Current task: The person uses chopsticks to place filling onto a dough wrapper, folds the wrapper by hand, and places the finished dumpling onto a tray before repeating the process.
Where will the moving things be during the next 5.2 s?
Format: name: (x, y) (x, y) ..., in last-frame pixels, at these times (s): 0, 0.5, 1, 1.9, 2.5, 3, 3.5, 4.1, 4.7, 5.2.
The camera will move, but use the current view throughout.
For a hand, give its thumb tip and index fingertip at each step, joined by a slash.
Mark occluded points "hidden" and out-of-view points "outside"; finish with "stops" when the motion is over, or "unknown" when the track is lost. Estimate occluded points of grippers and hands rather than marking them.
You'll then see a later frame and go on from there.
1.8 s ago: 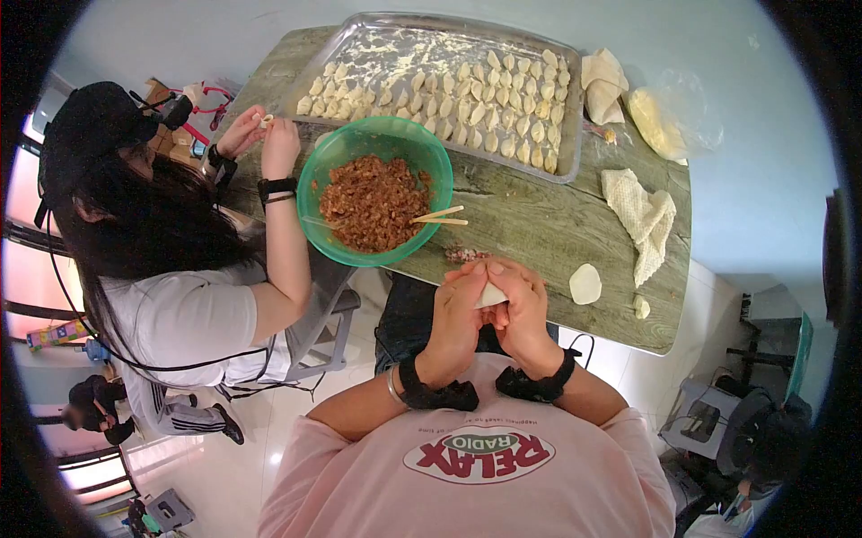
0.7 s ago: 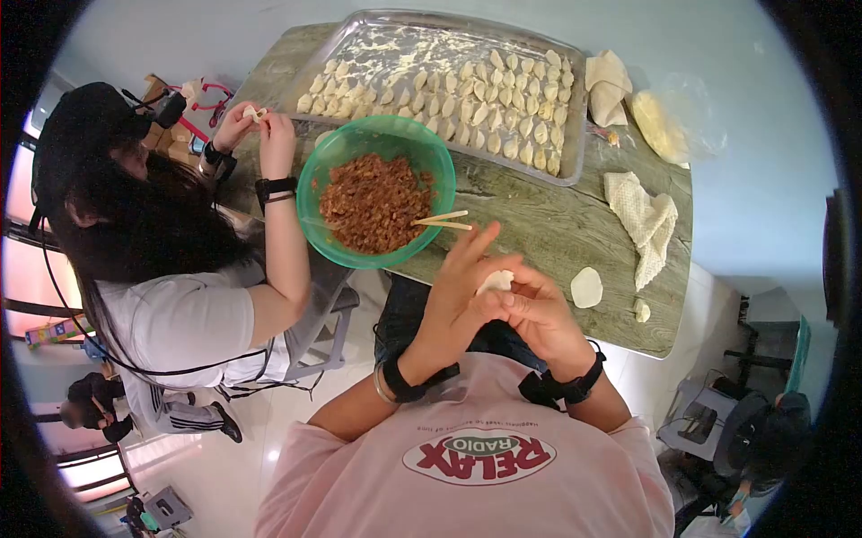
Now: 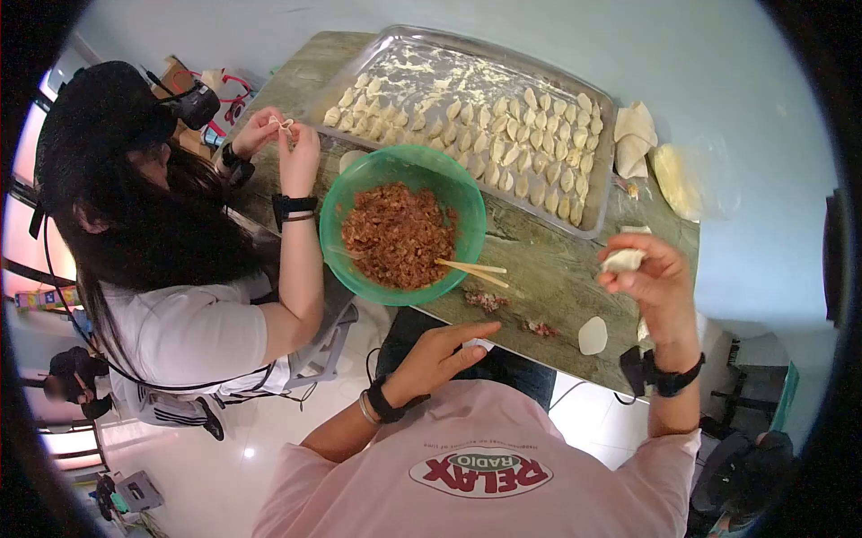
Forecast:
folded white dumpling: (622, 261) (625, 124) (725, 74) (479, 95) stops
round dough wrapper: (593, 336) (593, 336) (593, 336) (593, 336) (593, 336) (593, 336) (593, 336) (591, 328) (461, 324) (420, 324)
pair of wooden chopsticks: (474, 270) (474, 270) (474, 270) (474, 270) (474, 270) (474, 270) (474, 270) (474, 270) (473, 269) (485, 230)
left hand: (483, 352)/(494, 325) (362, 422)/(354, 421) (349, 452)/(356, 446) (384, 351)/(377, 326) (396, 356)/(390, 327) (401, 355)/(395, 327) (439, 358)/(457, 323) (514, 373)/(527, 342) (464, 321)/(479, 312) (425, 328)/(436, 314)
right hand: (618, 276)/(614, 241) (629, 128)/(616, 111) (731, 88)/(714, 74) (484, 95)/(486, 92) (491, 89)/(488, 88) (493, 85)/(495, 86) (603, 310)/(609, 298) (594, 331)/(601, 325) (483, 275)/(487, 251) (462, 237)/(468, 234)

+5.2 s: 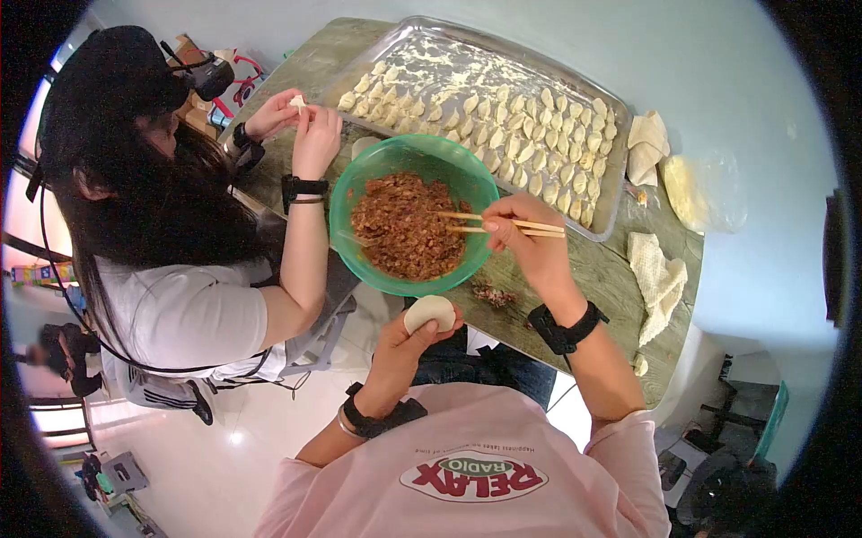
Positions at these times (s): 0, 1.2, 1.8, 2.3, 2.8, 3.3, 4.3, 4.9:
round dough wrapper: (430, 316) (385, 300) (388, 300) (392, 299) (394, 296) (395, 288) (376, 279) (436, 273)
pair of wooden chopsticks: (502, 225) (497, 235) (502, 238) (492, 241) (505, 236) (523, 224) (517, 232) (530, 276)
left hand: (435, 320)/(447, 307) (382, 302)/(393, 285) (384, 303)/(396, 283) (390, 303)/(399, 282) (384, 295)/(398, 276) (380, 283)/(400, 266) (348, 273)/(375, 256) (400, 253)/(443, 249)
right hand: (481, 229)/(486, 227) (500, 213)/(485, 227) (498, 221)/(486, 230) (478, 228)/(470, 234) (497, 220)/(487, 230) (535, 204)/(515, 213) (528, 210)/(509, 219) (549, 252)/(531, 261)

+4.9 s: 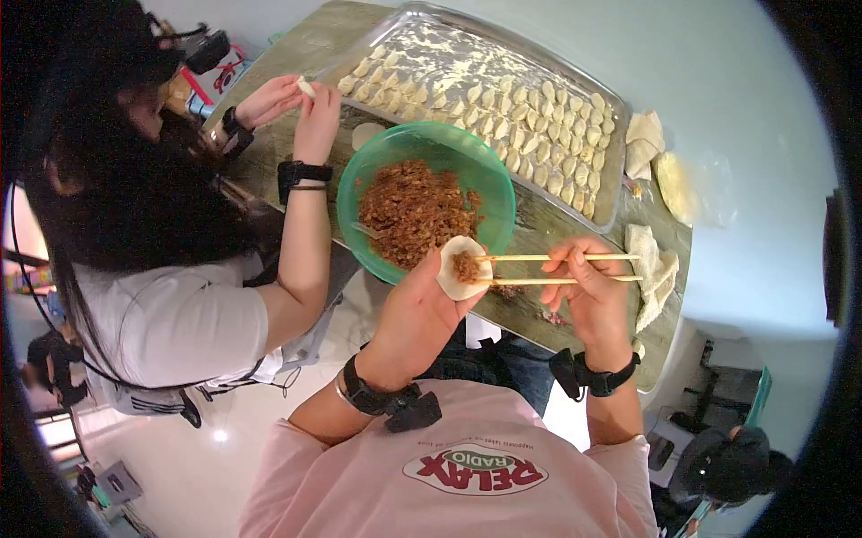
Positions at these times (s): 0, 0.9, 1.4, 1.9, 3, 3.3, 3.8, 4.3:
round dough wrapper: (465, 268) (541, 334) (462, 317) (439, 309) (529, 327) (564, 354) (581, 375) (542, 363)
pair of wooden chopsticks: (556, 269) (614, 329) (531, 245) (512, 236) (601, 330) (626, 353) (635, 379) (630, 333)
left hand: (428, 248)/(469, 243) (526, 310)/(553, 311) (435, 299)/(469, 291) (411, 295)/(448, 285) (508, 302)/(538, 302) (558, 327)/(578, 334) (579, 353)/(591, 360) (533, 344)/(554, 344)
right hand: (580, 247)/(560, 255) (642, 310)/(623, 317) (539, 225)/(520, 231) (509, 218)/(500, 226) (639, 314)/(620, 319) (656, 341)/(641, 349) (659, 370)/(641, 374) (669, 328)/(639, 327)

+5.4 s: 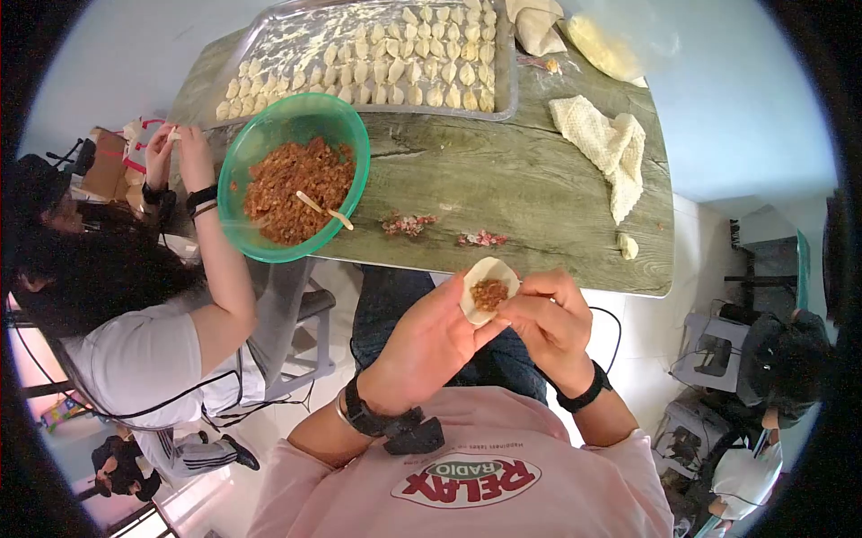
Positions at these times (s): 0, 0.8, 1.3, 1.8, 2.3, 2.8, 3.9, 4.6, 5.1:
round dough wrapper: (489, 292) (478, 306) (477, 307) (480, 308) (478, 309) (478, 311) (496, 305) (493, 317) (494, 320)
left hand: (454, 273)/(497, 264) (478, 314)/(484, 289) (480, 317)/(484, 292) (482, 319)/(485, 294) (482, 318)/(483, 287) (483, 320)/(481, 287) (472, 308)/(472, 299) (475, 318)/(474, 305) (484, 323)/(481, 311)

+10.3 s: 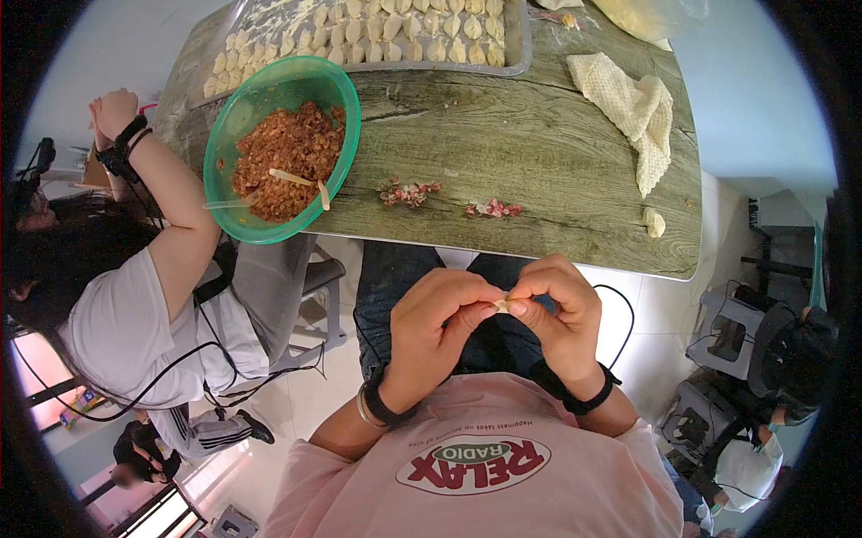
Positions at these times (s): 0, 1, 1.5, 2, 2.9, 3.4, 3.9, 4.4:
round dough wrapper: (501, 307) (487, 304) (462, 296) (421, 275) (473, 290) (472, 304) (453, 276) (473, 254)
left hand: (491, 306)/(491, 294) (477, 278)/(509, 253) (440, 270)/(478, 280) (388, 250)/(446, 247) (447, 260)/(484, 269) (447, 263)/(490, 274) (430, 275)/(475, 248) (456, 280)/(438, 226)
right hand: (506, 307)/(514, 294) (503, 296)/(495, 285) (480, 301)/(476, 277) (480, 283)/(481, 250) (492, 255)/(446, 260) (472, 270)/(447, 271) (507, 277)/(477, 212) (493, 266)/(471, 230)

